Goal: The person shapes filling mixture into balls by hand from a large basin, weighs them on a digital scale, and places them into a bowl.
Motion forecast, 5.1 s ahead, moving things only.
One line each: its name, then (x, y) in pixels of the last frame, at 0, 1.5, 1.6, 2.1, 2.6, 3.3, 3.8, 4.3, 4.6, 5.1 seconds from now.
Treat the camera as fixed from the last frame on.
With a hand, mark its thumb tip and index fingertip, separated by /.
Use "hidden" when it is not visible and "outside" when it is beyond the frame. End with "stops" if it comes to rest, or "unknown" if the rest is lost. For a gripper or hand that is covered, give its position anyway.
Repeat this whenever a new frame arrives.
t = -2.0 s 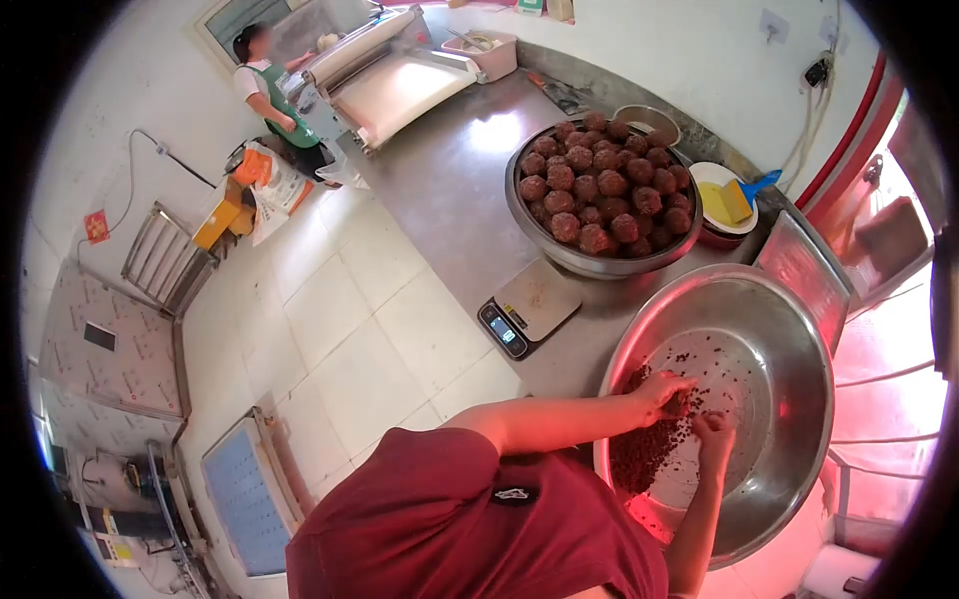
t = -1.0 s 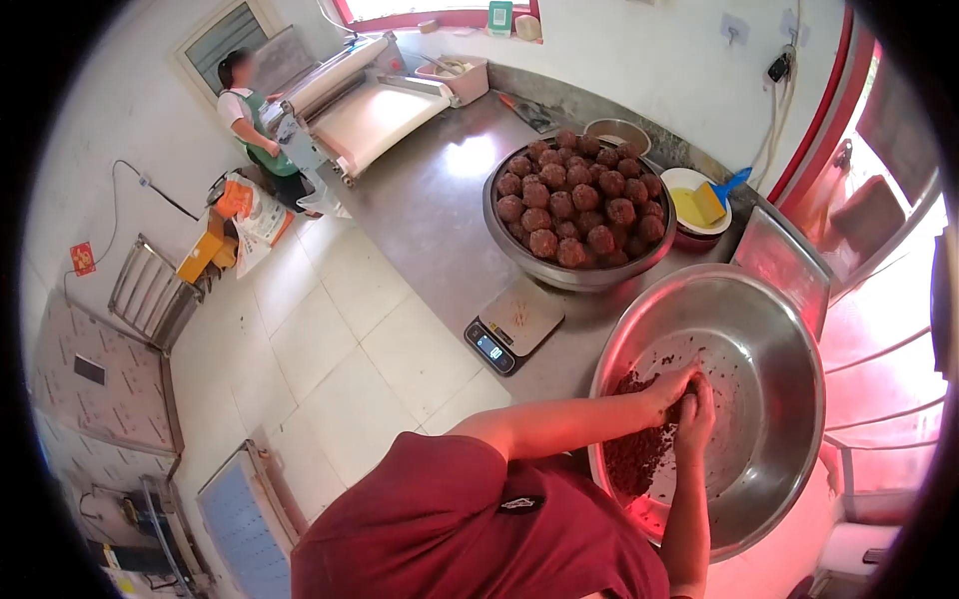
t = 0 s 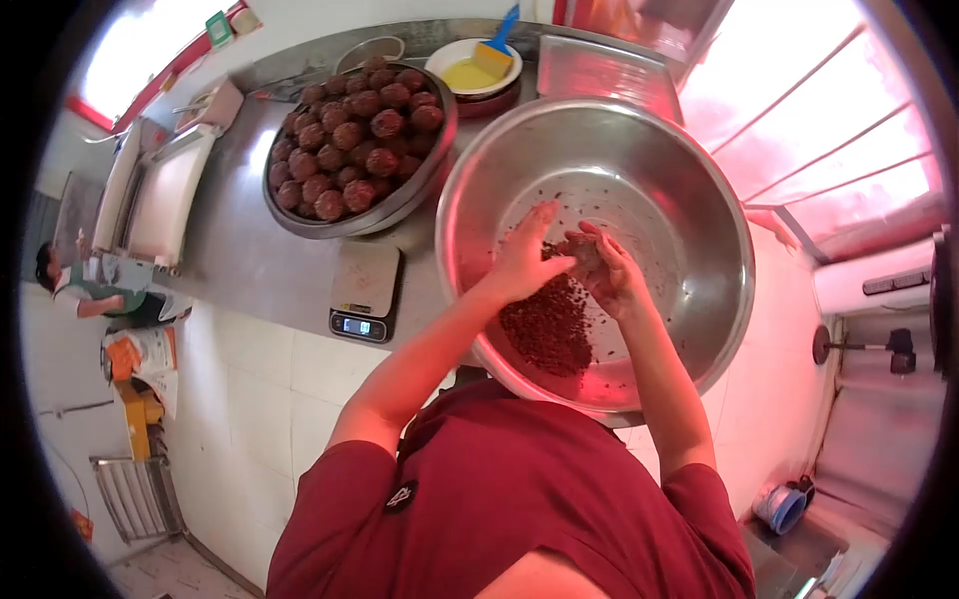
dark red filling ball: (589, 261) (355, 277) (355, 277) (355, 277) (364, 268) (515, 290) (523, 283) (529, 277) (522, 277) (543, 280)
left hand: (573, 260)/(554, 204) (330, 302)/(301, 275) (322, 302)/(295, 277) (336, 288)/(316, 258) (371, 291)/(369, 254) (498, 250)/(524, 268) (507, 245)/(531, 267) (523, 244)/(537, 257) (512, 239)/(532, 257) (539, 233)/(561, 252)
right hand: (605, 234)/(582, 225) (576, 300)/(592, 289) (536, 302)/(546, 296) (509, 310)/(508, 278) (531, 301)/(541, 265) (535, 296)/(536, 279) (558, 285)/(559, 275) (549, 277)/(546, 270) (569, 275)/(568, 270) (547, 271)/(541, 258)

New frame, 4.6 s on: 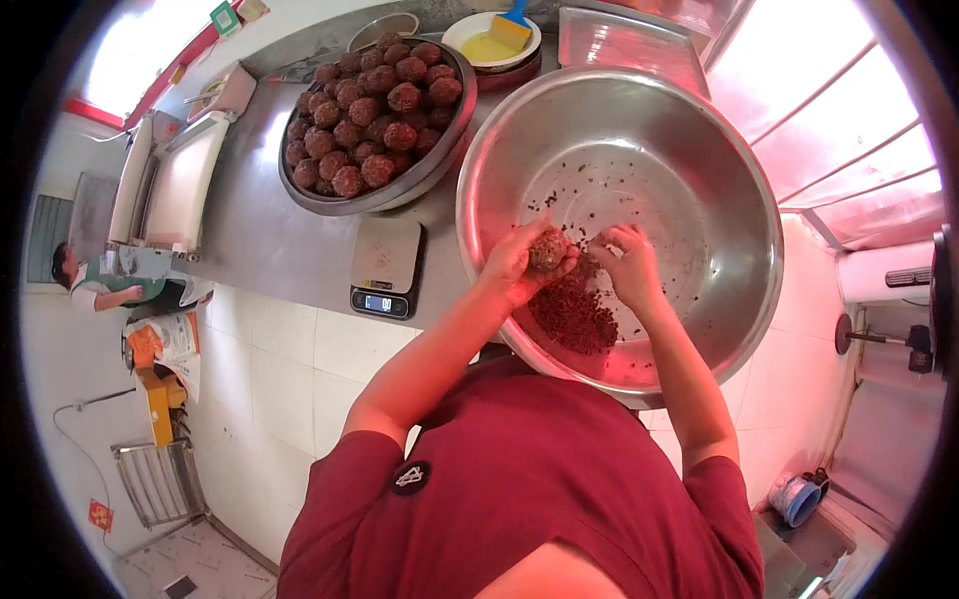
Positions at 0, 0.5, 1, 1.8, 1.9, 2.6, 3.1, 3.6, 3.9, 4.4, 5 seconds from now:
dark red filling ball: (547, 250) (568, 254) (565, 235) (376, 255) (372, 259) (368, 261) (368, 261) (368, 253) (279, 140) (303, 119) (303, 119)
left hand: (536, 211)/(557, 230) (564, 205)/(587, 225) (551, 197)/(575, 199) (391, 270)/(378, 239) (385, 278)/(369, 242) (345, 276)/(321, 242) (365, 278)/(348, 234) (372, 268)/(372, 239) (289, 151)/(276, 123) (299, 118)/(295, 84) (532, 238)/(538, 221)
right hand: (596, 249)/(594, 244) (572, 244)/(566, 231) (569, 232)/(560, 203) (609, 225)/(600, 223) (599, 238)/(594, 237) (566, 247)/(580, 221) (541, 282)/(539, 232) (524, 279)/(520, 251) (522, 278)/(520, 250) (524, 281)/(520, 247) (577, 288)/(593, 273)

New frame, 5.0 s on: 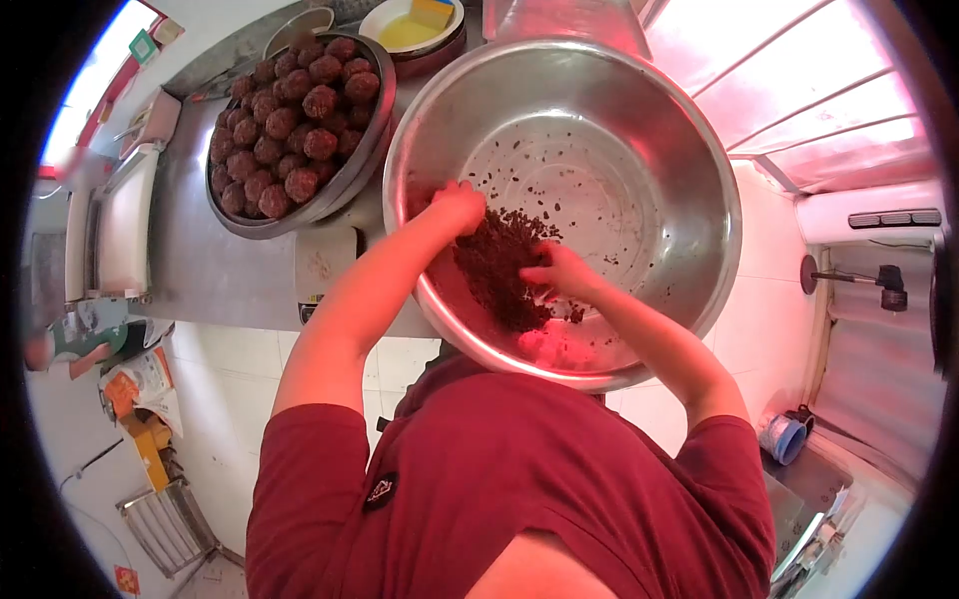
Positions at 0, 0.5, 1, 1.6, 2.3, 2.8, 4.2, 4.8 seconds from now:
left hand: (472, 227)/(477, 207) (504, 243)/(490, 227) (489, 217)/(514, 217) (489, 186)/(510, 177) (491, 183)/(528, 189) (482, 174)/(514, 184) (489, 167)/(525, 179) (473, 164)/(511, 174)
right hand: (524, 275)/(539, 255) (520, 237)/(522, 212) (528, 215)/(505, 222) (510, 213)/(502, 200) (521, 194)/(509, 185) (499, 216)/(496, 209) (500, 198)/(505, 192) (484, 208)/(495, 187)

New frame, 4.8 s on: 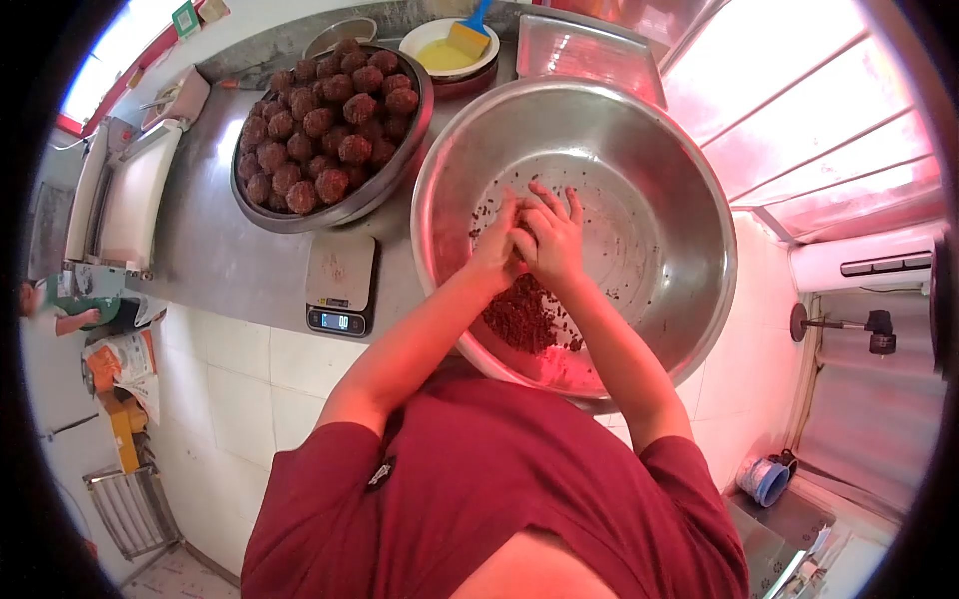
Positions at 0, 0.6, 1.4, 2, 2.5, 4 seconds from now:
left hand: (504, 189)/(536, 203) (514, 190)/(541, 206) (509, 198)/(526, 217) (516, 194)/(509, 195) (484, 191)/(514, 214) (496, 188)/(529, 200)
right hand: (510, 229)/(521, 212) (508, 244)/(525, 203) (538, 235)/(538, 229) (543, 222)/(538, 226) (531, 234)/(532, 231) (527, 212)/(518, 207)

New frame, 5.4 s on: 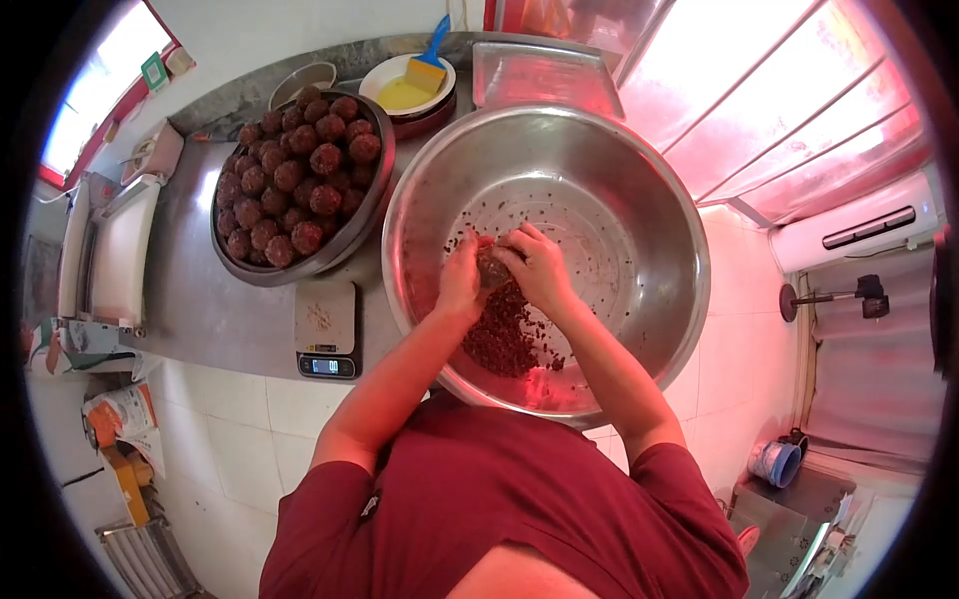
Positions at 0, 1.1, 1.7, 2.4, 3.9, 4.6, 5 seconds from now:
dark red filling ball: (493, 268) (491, 261) (514, 267) (321, 319) (319, 319) (458, 311) (455, 305)
left hand: (467, 232)/(494, 239) (475, 218)/(497, 221) (506, 289)/(506, 237) (327, 340)/(309, 297) (331, 335)/(315, 302) (461, 337)/(459, 288) (454, 326)/(456, 283)
right hand: (500, 251)/(500, 241) (485, 251)/(490, 227) (526, 248)/(505, 249) (515, 252)/(524, 240) (488, 303)/(484, 284) (484, 316)/(480, 295) (491, 298)/(487, 297)

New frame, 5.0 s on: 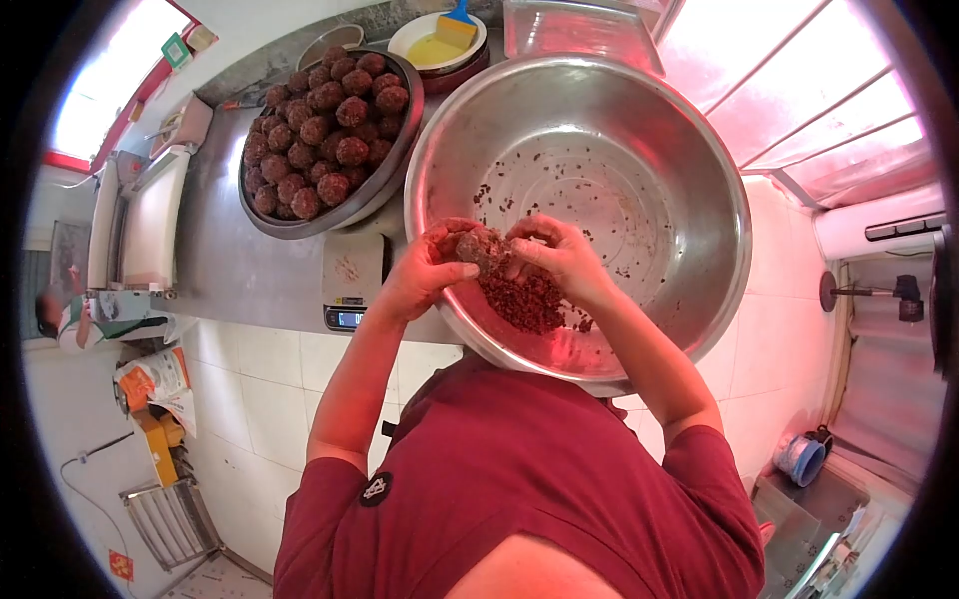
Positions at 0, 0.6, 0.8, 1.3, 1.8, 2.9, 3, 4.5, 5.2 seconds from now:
dark red filling ball: (478, 250) (484, 250) (482, 250) (472, 238) (482, 247) (509, 229) (511, 235) (526, 214) (517, 234)
left hand: (475, 271)/(480, 227) (474, 271)/(485, 226) (471, 266)/(483, 224) (442, 234)/(477, 219) (453, 212)/(493, 229) (478, 190)/(516, 200) (488, 192)/(519, 204) (499, 181)/(527, 181) (489, 194)/(526, 201)
right hand: (515, 243)/(512, 243) (514, 251)/(508, 240) (513, 251)/(508, 242) (519, 244)/(520, 233) (515, 249)/(514, 236) (515, 208)/(502, 215) (506, 211)/(502, 211) (515, 225)/(511, 192) (503, 232)/(500, 207)

